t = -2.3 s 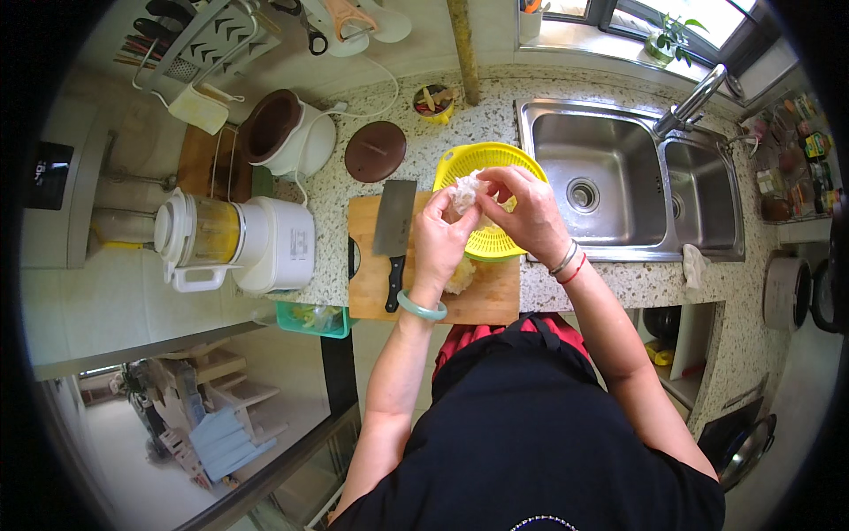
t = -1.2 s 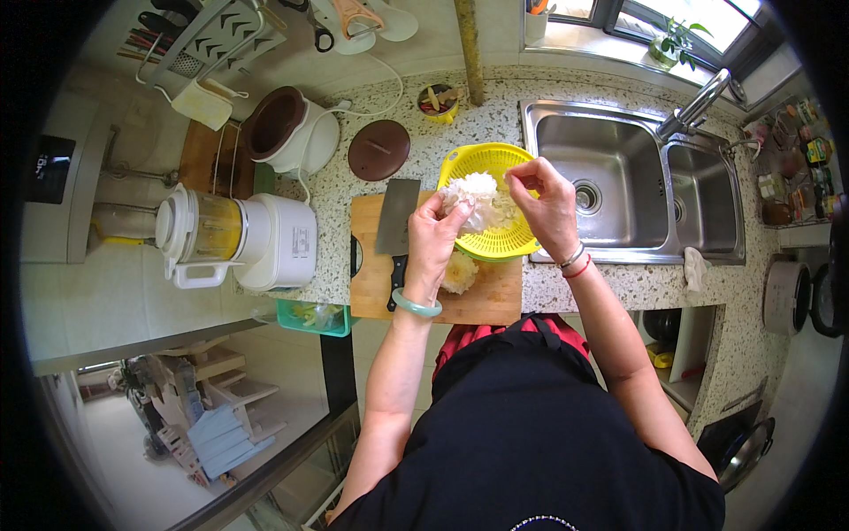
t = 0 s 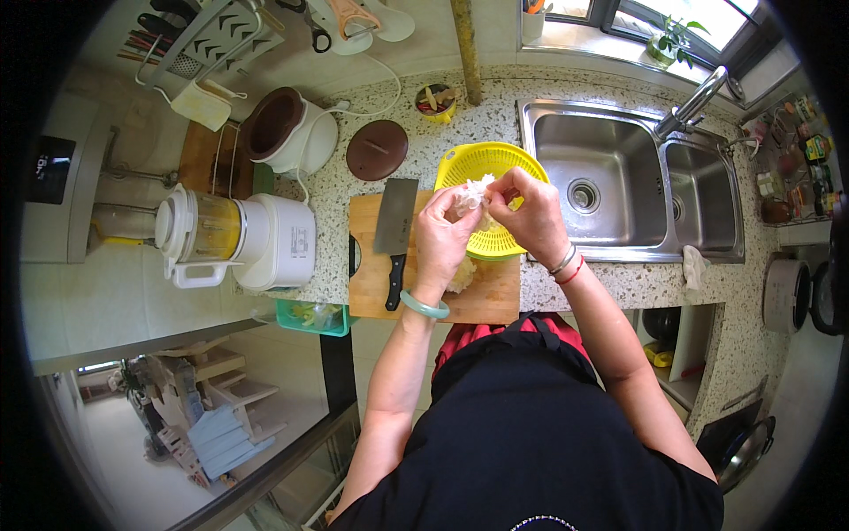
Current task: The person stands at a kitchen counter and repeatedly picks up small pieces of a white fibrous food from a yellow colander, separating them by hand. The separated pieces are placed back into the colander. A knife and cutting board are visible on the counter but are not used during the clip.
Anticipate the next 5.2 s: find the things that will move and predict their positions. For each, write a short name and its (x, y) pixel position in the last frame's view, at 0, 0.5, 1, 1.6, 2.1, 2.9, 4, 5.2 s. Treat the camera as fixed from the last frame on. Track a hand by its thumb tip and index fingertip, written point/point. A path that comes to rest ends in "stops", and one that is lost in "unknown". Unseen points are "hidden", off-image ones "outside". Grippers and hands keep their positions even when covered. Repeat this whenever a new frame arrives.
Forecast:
right hand: (491, 194)/(501, 191) (510, 176)/(509, 174) (499, 185)/(501, 177) (497, 191)/(503, 185) (510, 178)/(513, 174) (494, 192)/(501, 185) (500, 185)/(501, 166) (507, 182)/(506, 177)

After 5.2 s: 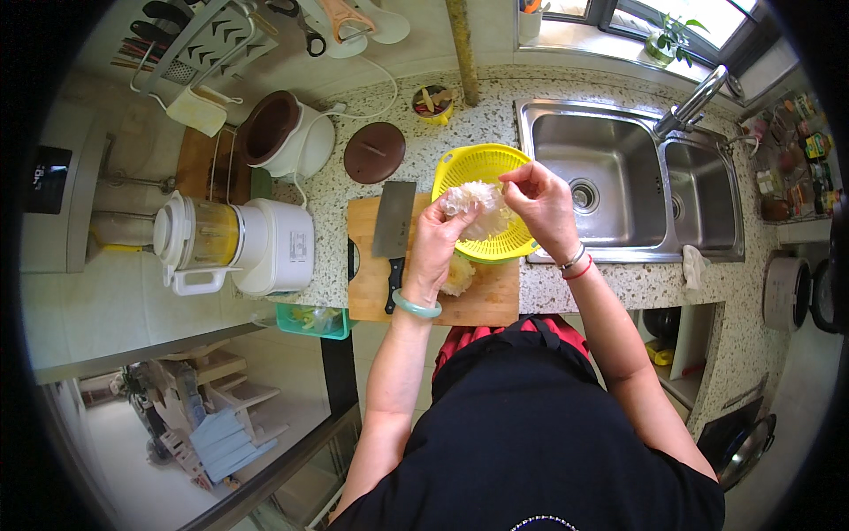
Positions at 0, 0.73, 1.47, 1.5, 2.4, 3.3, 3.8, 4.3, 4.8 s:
right hand: (505, 185)/(504, 180) (493, 194)/(497, 185) (494, 192)/(499, 191) (495, 192)/(499, 191) (494, 195)/(495, 185) (504, 192)/(508, 187) (502, 190)/(507, 181) (497, 204)/(504, 200) (495, 208)/(503, 199)

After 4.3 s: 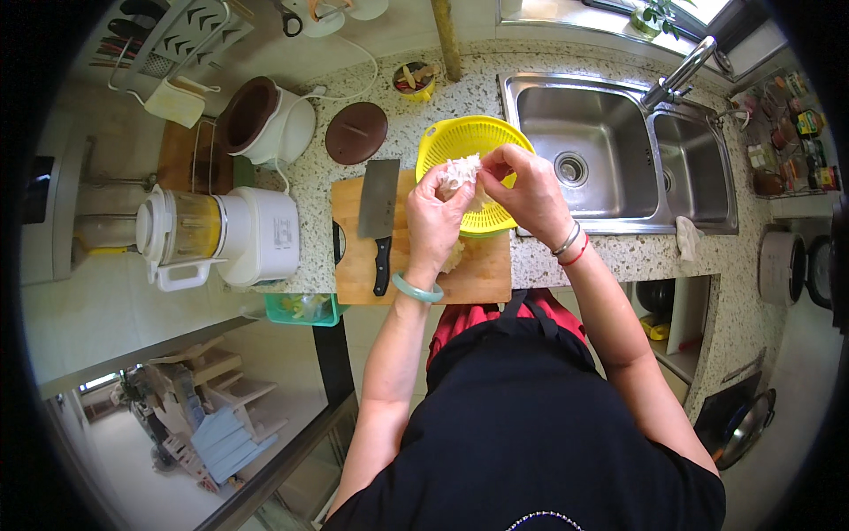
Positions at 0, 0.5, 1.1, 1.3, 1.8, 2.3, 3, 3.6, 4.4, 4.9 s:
white frilly snow fungus clump: (460, 177) (463, 179) (459, 187) (461, 188) (466, 175) (468, 188) (473, 188) (469, 201) (466, 186) (458, 190)
left hand: (473, 178)/(467, 165) (475, 183)/(469, 171) (464, 184)/(464, 172) (453, 181)/(459, 168) (478, 179)/(476, 168) (481, 193)/(475, 183) (467, 191)/(465, 167) (464, 182)/(464, 173) (468, 178)/(467, 163) (466, 186)/(464, 171)
right hand: (484, 174)/(491, 169) (482, 178)/(490, 169) (489, 166)/(497, 162) (494, 160)/(496, 154) (489, 173)/(493, 165) (491, 184)/(500, 178) (503, 153)/(503, 149) (500, 153)/(495, 153) (485, 181)/(487, 169) (483, 180)/(492, 177)

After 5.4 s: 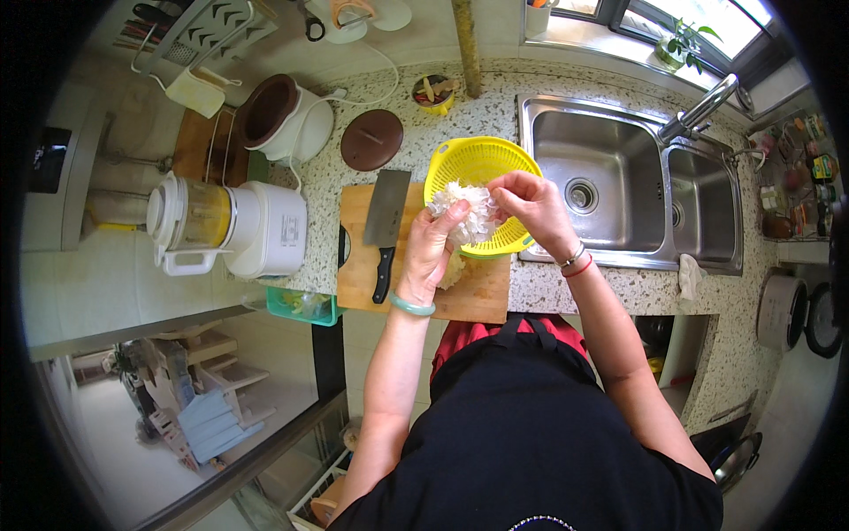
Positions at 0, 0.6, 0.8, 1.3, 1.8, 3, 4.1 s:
right hand: (496, 192)/(490, 190) (506, 183)/(501, 177) (500, 182)/(497, 174) (492, 192)/(492, 185) (503, 176)/(497, 173) (488, 191)/(492, 182) (489, 183)/(488, 178)

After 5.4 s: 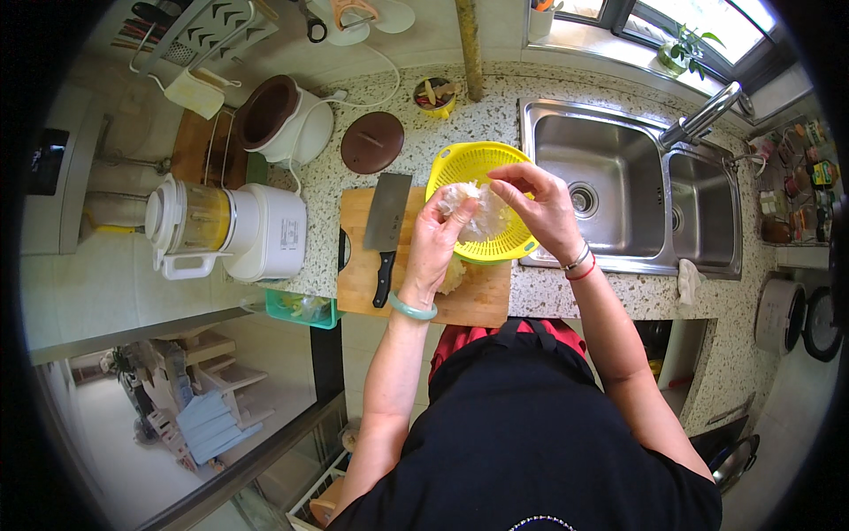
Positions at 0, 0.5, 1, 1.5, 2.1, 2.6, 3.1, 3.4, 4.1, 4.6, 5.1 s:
right hand: (496, 188)/(497, 179) (490, 199)/(495, 191) (505, 180)/(505, 176) (506, 174)/(505, 171) (503, 179)/(500, 175) (498, 184)/(496, 174) (490, 191)/(493, 184) (496, 188)/(495, 180) (485, 197)/(488, 189) (484, 200)/(488, 196) (494, 189)/(495, 184)

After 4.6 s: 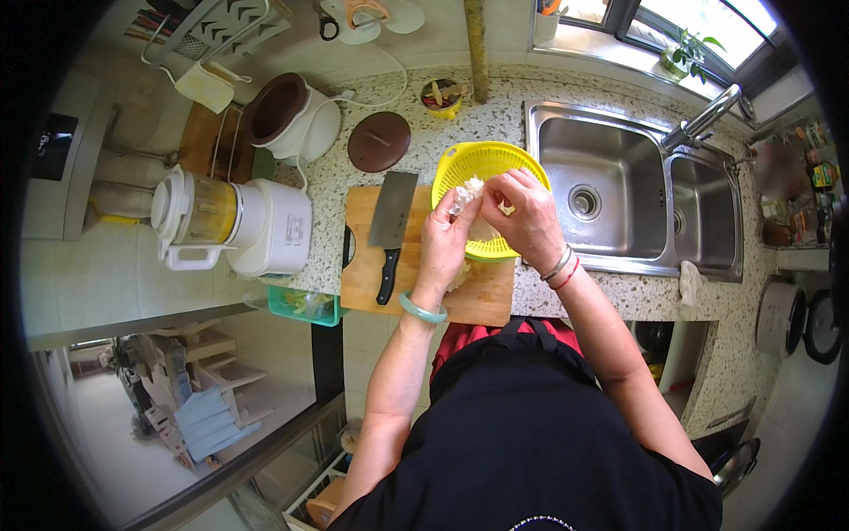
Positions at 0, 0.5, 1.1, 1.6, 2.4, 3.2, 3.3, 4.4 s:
right hand: (490, 197)/(494, 192) (499, 186)/(500, 181) (488, 194)/(491, 185) (491, 195)/(497, 191) (499, 187)/(495, 182) (496, 201)/(496, 189) (496, 201)/(495, 189) (509, 185)/(503, 177)

